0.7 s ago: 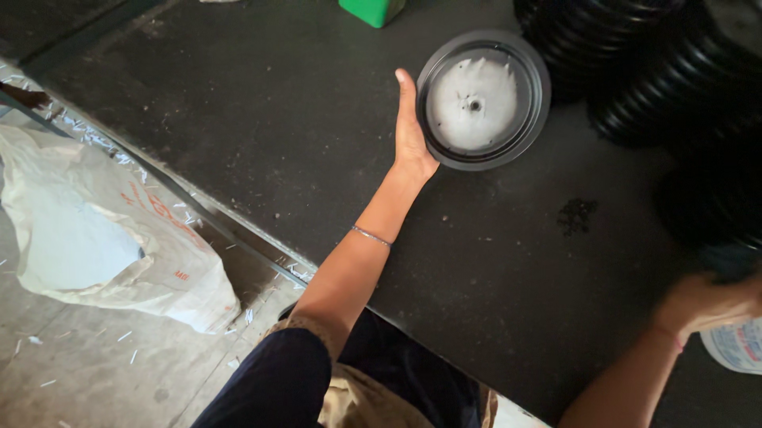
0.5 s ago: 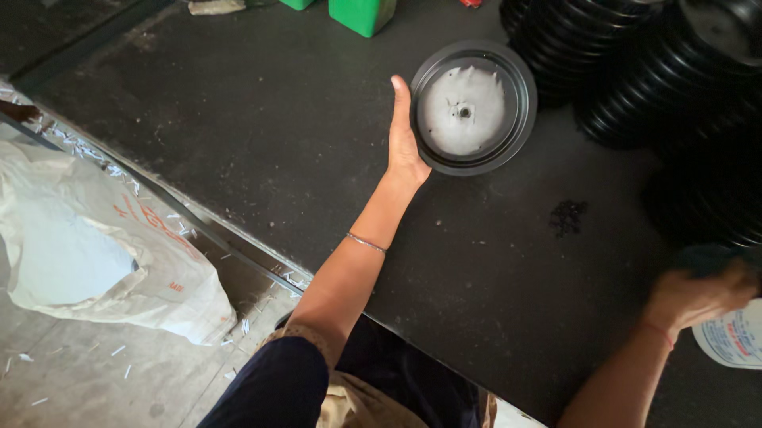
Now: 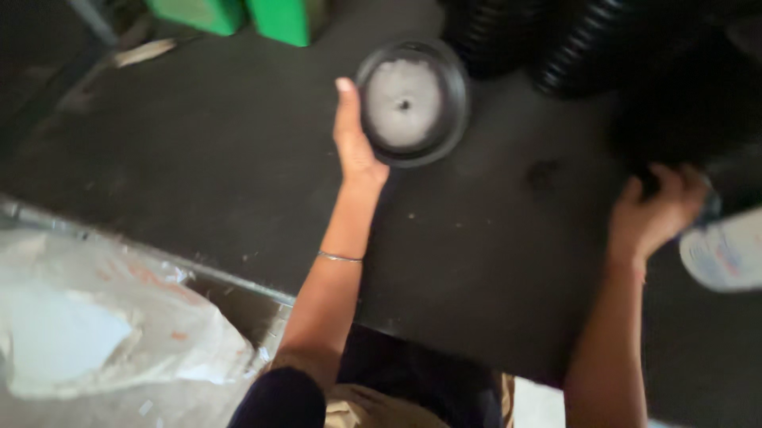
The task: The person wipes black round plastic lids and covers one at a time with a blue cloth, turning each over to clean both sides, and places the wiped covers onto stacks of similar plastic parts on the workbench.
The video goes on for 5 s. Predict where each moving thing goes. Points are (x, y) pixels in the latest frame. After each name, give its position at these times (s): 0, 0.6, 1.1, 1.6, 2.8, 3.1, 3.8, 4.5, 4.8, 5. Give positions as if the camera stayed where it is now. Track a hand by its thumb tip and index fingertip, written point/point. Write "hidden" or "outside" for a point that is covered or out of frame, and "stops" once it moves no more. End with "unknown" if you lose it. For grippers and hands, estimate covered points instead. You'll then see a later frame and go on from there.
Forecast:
black round plastic lid: (411, 102) (480, 175) (431, 161) (433, 162) (435, 160) (435, 160) (438, 159) (439, 172) (465, 155) (698, 29)
blue cloth: (702, 202) (685, 205) stops
left hand: (340, 84)/(369, 74) (477, 176)/(486, 158) (398, 98)/(424, 98) (405, 96)/(411, 101) (408, 91)/(414, 97) (417, 96)/(415, 92) (443, 106)/(420, 78) (439, 149)/(435, 80) (422, 129)/(418, 66) (386, 86)/(382, 63)
right hand: (636, 191)/(651, 176) (566, 177)/(565, 158) (561, 181)/(561, 172) (563, 172)/(568, 168) (447, 163)/(447, 155) (465, 148)/(469, 131) (455, 169)/(464, 96) (485, 155)/(471, 145) (508, 175)/(506, 155) (707, 60)/(723, 23)

